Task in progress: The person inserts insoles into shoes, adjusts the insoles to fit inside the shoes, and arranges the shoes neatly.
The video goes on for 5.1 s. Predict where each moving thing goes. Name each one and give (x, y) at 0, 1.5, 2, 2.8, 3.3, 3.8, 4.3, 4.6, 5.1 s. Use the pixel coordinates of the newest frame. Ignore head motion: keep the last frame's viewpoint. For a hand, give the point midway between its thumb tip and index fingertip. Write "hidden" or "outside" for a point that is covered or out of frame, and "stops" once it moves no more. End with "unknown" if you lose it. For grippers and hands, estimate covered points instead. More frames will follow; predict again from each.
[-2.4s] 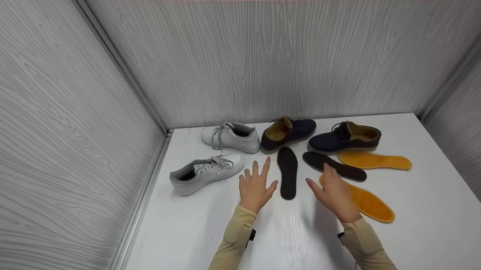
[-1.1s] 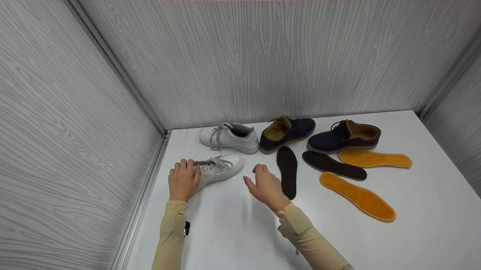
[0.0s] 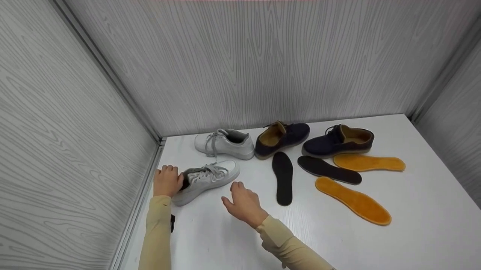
white sneaker: (204, 182) (209, 188) (222, 193) (250, 199) (258, 209) (259, 214) stops
left hand: (176, 170) (186, 185) (198, 192) (231, 204) (242, 213) (243, 217) (245, 218) (245, 219) (251, 207)
right hand: (224, 190) (229, 199) (226, 204) (253, 205) (264, 211) (265, 215) (267, 218) (264, 211) (259, 204)

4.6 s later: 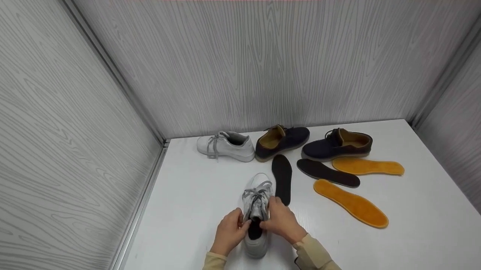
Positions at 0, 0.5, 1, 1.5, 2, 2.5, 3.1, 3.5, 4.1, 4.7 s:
left hand: (243, 218) (249, 206) (248, 204) (249, 199) (249, 193) (248, 188) stops
right hand: (262, 210) (256, 203) (255, 200) (258, 195) (256, 190) (257, 187) stops

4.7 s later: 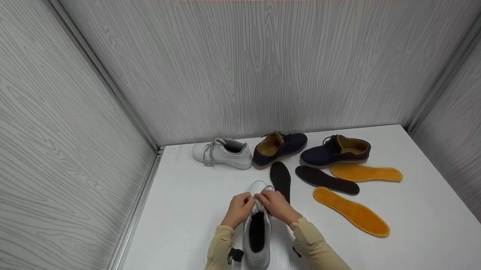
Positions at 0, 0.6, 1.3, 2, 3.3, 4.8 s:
black insole: (282, 187) (282, 187) (281, 187) (281, 187) (282, 193) (284, 198)
right hand: (255, 195) (256, 192) (278, 185) stops

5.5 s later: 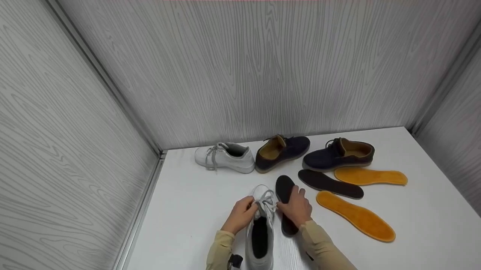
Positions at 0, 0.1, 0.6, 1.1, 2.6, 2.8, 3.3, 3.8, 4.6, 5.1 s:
black insole: (286, 203) (287, 203) (285, 203) (285, 202) (286, 205) (286, 207) (283, 214) (282, 233) (265, 243) (260, 242)
right hand: (282, 191) (282, 192) (282, 190) (282, 190) (280, 194) (280, 196) (278, 204) (274, 221) (267, 247) (259, 251)

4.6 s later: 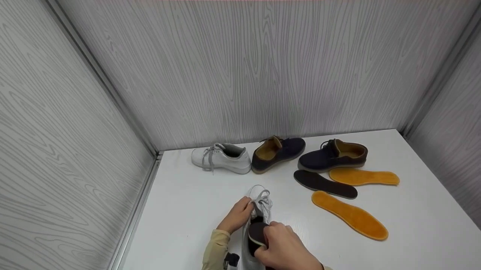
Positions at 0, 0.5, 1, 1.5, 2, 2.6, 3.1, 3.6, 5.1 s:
black insole: (262, 241) (257, 240) (254, 240) (254, 239) (254, 239) (254, 239) (254, 238) stops
right hand: (263, 245) (256, 249) (254, 252) (253, 253) (253, 254) (250, 254) (253, 252) (254, 248) (248, 240)

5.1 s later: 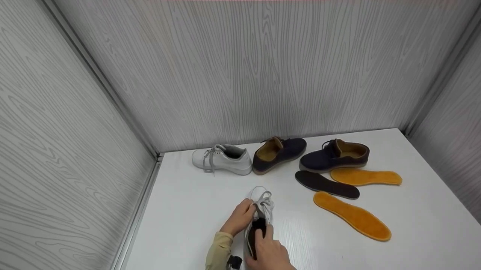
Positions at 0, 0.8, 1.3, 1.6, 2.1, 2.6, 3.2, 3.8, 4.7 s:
right hand: (250, 242) (250, 257) (250, 251) (249, 247) (249, 242) (247, 253) (247, 257) (248, 260) (247, 255)

